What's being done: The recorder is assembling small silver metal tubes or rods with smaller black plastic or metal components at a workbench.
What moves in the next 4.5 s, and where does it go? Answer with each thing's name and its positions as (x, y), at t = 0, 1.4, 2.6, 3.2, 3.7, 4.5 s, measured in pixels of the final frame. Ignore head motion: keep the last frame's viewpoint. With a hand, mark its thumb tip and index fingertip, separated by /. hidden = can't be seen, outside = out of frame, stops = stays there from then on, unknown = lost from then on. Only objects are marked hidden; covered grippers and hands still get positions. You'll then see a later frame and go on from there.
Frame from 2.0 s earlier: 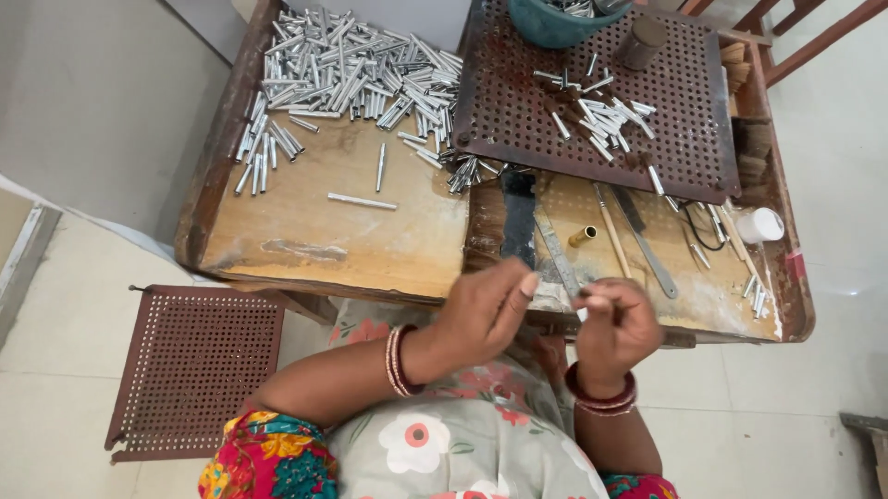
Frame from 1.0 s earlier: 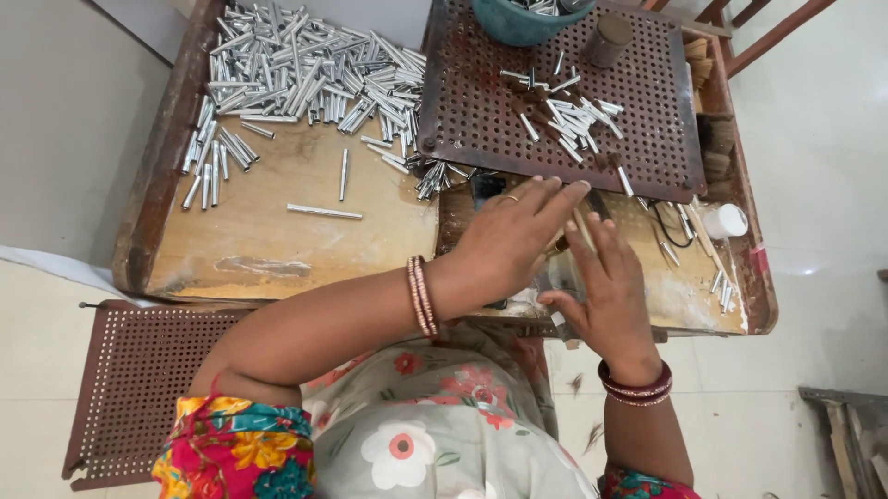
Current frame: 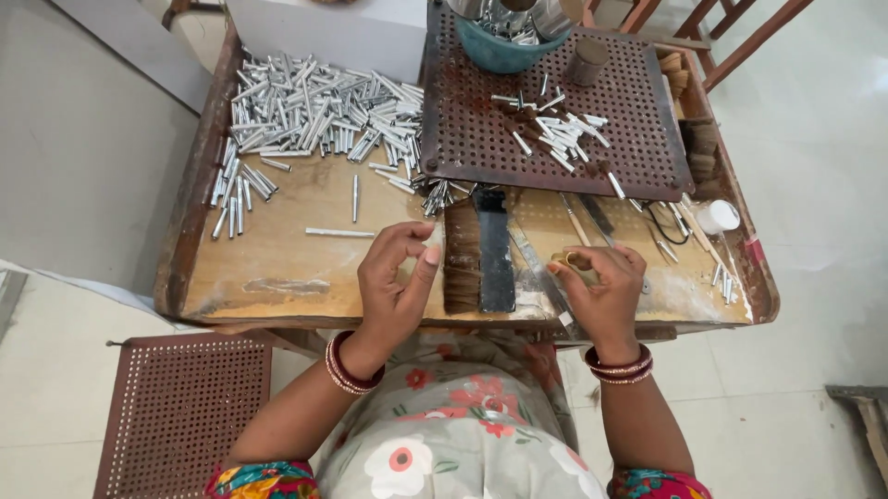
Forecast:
small brass cylinder: (574, 259) (555, 260) stops
silver metal tube: hidden hidden hidden (504, 293) (518, 317) (513, 319)
tuft of brown bristles: hidden (576, 262) (565, 292) (528, 293) (539, 317) (542, 322)
left hand: (437, 250)/(429, 252) (495, 279)/(488, 255) (361, 196)/(357, 179) (483, 301)/(493, 282) (499, 323)/(505, 306) (492, 321)/(497, 310)
right hand: (553, 265)/(567, 254) (601, 262)/(594, 263) (580, 290)/(582, 290) (552, 299)/(543, 293) (548, 315)/(541, 309) (555, 338)/(562, 307)

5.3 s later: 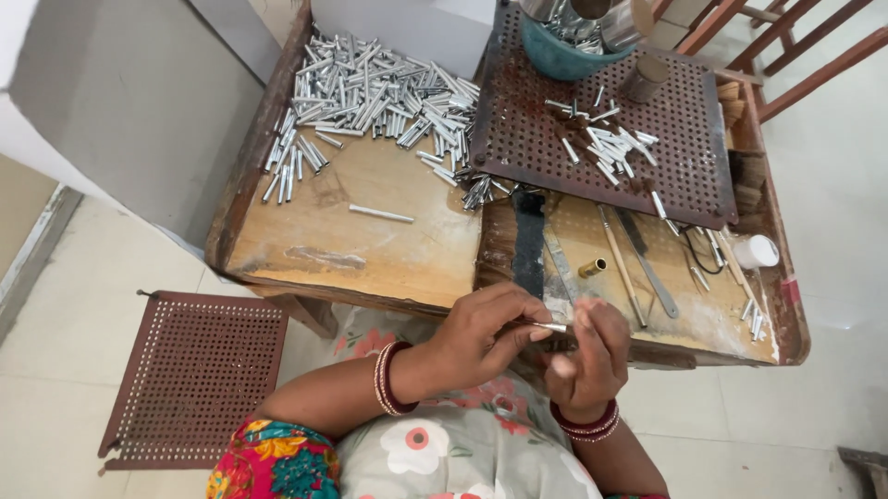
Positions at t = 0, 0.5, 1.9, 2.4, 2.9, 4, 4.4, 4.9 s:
wooden stick tool with metal tip: (620, 266) (620, 266) (620, 294) (571, 333) (557, 321) (624, 272) stops
silver metal tube: (549, 327) (553, 289) (464, 243) (489, 253) (500, 267) (542, 335) (545, 336) (568, 349)
tuft of brown bristles: (570, 328) hidden hidden hidden hidden (531, 313) (537, 308) (561, 335)
left hand: (537, 330)/(542, 317) (514, 278)/(525, 259) (462, 246)/(463, 243) (484, 255)/(492, 249) (499, 275)/(500, 280) (528, 305)/(528, 310) (537, 327)/(546, 307) (569, 358)/(558, 358)
right hand: (560, 362)/(579, 312) (557, 302)/(565, 293) (614, 294)/(629, 294) (574, 338)/(588, 331) (561, 325)/(572, 319) (542, 347)/(549, 333) (542, 347)/(548, 333) (567, 371)/(581, 364)

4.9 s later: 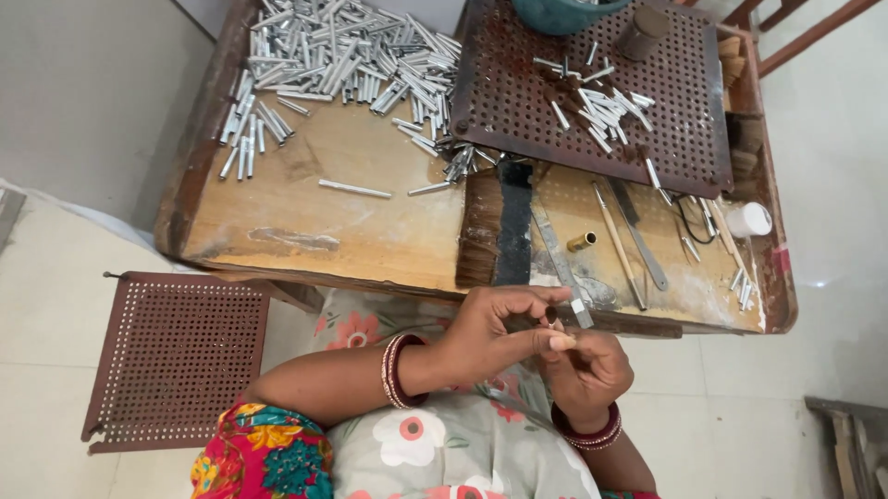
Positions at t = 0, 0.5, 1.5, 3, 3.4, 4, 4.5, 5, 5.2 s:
silver metal tube: (558, 330) (594, 352) hidden hidden hidden hidden hidden hidden hidden
tuft of brown bristles: (551, 315) (581, 324) hidden hidden hidden hidden hidden hidden hidden
tuft of brown bristles: hidden hidden hidden hidden (537, 292) (595, 236) hidden hidden hidden
left hand: (559, 341)/(547, 340) (537, 376)/(525, 354) (498, 304)/(492, 211) (504, 293)/(491, 292) (531, 294)/(519, 301) (576, 241)/(604, 190) (580, 234)/(616, 170) (490, 217)/(477, 225) (463, 211)/(455, 208)
right hand: (557, 351)/(572, 342) (596, 350)/(595, 341) (518, 299)/(526, 276) (516, 288)/(529, 294) (541, 295)/(549, 288) (606, 231)/(602, 231) (567, 288)/(614, 216) (570, 240)/(583, 229) (566, 247)/(584, 243)

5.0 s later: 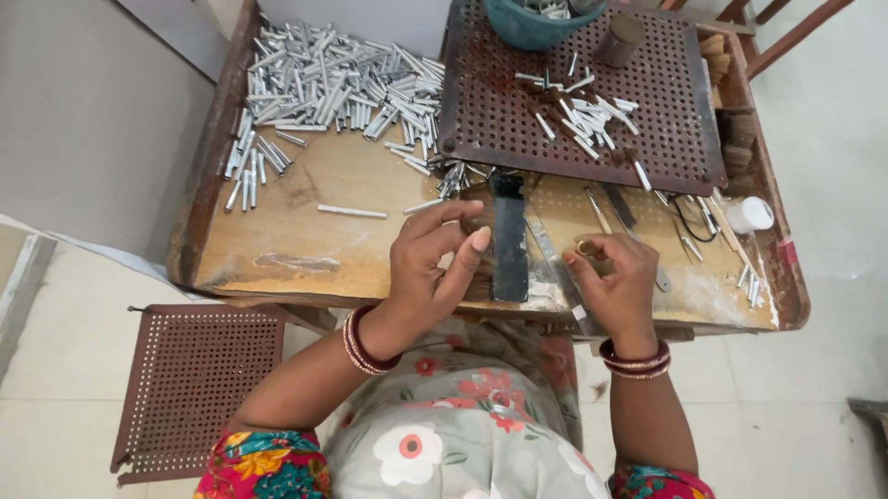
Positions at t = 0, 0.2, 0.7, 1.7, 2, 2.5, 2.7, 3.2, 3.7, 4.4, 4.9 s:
tuft of brown bristles: hidden hidden hidden (589, 254) (607, 263) (568, 288) hidden hidden hidden (561, 310) (557, 317)
left hand: (483, 237)/(471, 245) (458, 233)/(450, 230) (456, 235)/(447, 228) (459, 243)/(447, 236) (521, 274)/(517, 242) (566, 295)/(562, 298) (562, 299)/(556, 301) (359, 142)/(361, 135) (303, 124)/(305, 125) (523, 311)/(539, 297) (520, 319)/(535, 305)
right hand: (565, 255)/(578, 244) (562, 262)/(579, 258) (568, 263)/(591, 259) (586, 246)/(592, 245) (630, 263)/(622, 264) (598, 308)/(592, 299) (563, 313)/(572, 292) (619, 294)/(622, 288) (605, 290)/(610, 285) (580, 311)/(571, 304) (559, 314)/(566, 310)

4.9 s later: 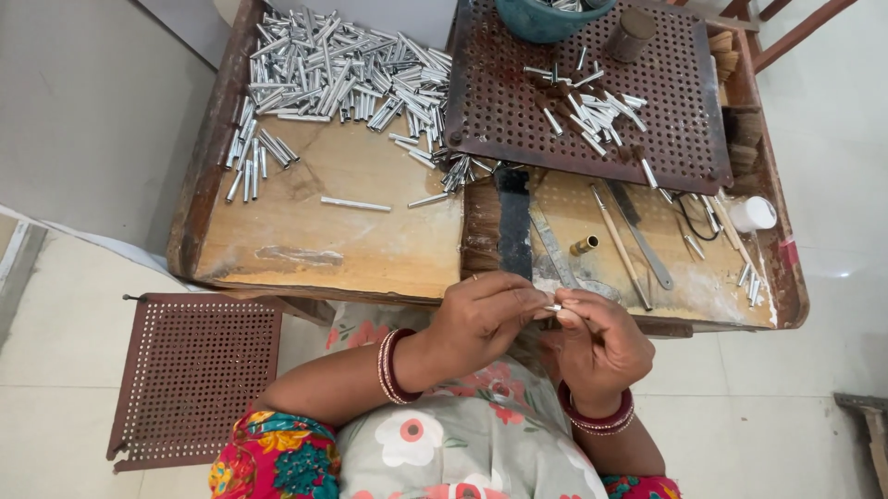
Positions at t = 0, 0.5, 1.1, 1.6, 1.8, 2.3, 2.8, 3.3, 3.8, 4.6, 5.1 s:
wooden stick tool with metal tip: (620, 247) (620, 247) (620, 247) (623, 250) (631, 263) (558, 311) (616, 237) stops
silver metal tube: (551, 308) (541, 305) (539, 313) (512, 275) (490, 249) (492, 250) (529, 287) (544, 322) (543, 329) (614, 340) (599, 351)
tuft of brown bristles: (565, 310) (563, 311) hidden hidden hidden hidden (522, 277) hidden hidden (609, 316) (592, 333)
left hand: (527, 312)/(544, 298) (520, 311)/(532, 299) (532, 316)/(536, 304) (519, 288)/(520, 283) (493, 258)/(494, 256) (492, 260)/(496, 257) (531, 296)/(532, 294) (523, 300)/(531, 301) (523, 296)/(531, 305) (556, 389)/(553, 357) (551, 380)/(545, 353)
right hand: (566, 307)/(574, 303) (562, 365)/(579, 281) (551, 389)/(572, 285) (621, 251)/(637, 243) (634, 270)/(641, 274) (563, 316)/(577, 311) (576, 301)/(587, 279) (543, 336)/(552, 319) (545, 341)/(551, 330) (614, 343)/(622, 336) (606, 357)/(605, 347)

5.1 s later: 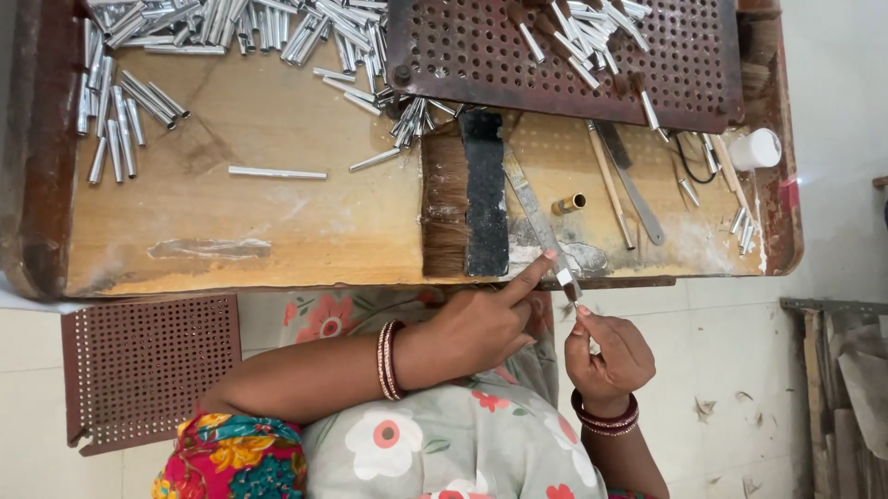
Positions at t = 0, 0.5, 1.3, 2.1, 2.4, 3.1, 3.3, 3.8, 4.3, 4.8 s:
silver metal tube: (579, 310) (525, 294) hidden hidden hidden hidden hidden hidden hidden hidden
tuft of brown bristles: (570, 291) (522, 283) hidden hidden hidden hidden hidden hidden hidden hidden
tuft of brown bristles: hidden hidden hidden (436, 243) (449, 247) (492, 284) (506, 296) (514, 291) (579, 196) (578, 196)
left hand: (527, 344)/(520, 316) (520, 305)/(517, 297) (470, 271)/(436, 176) (425, 261)/(422, 233) (436, 260)/(432, 248) (490, 284)/(484, 281) (485, 285)/(477, 287) (509, 293)/(503, 295) (566, 247)/(586, 166) (557, 199)/(602, 132)
right hand: (586, 315)/(584, 307) (513, 327)/(520, 311) (481, 264)/(491, 238) (444, 240)/(454, 237) (460, 240)/(470, 241) (486, 289)/(502, 260) (530, 289)/(534, 279) (512, 293)/(522, 272) (594, 183)/(596, 181) (586, 190)/(588, 183)

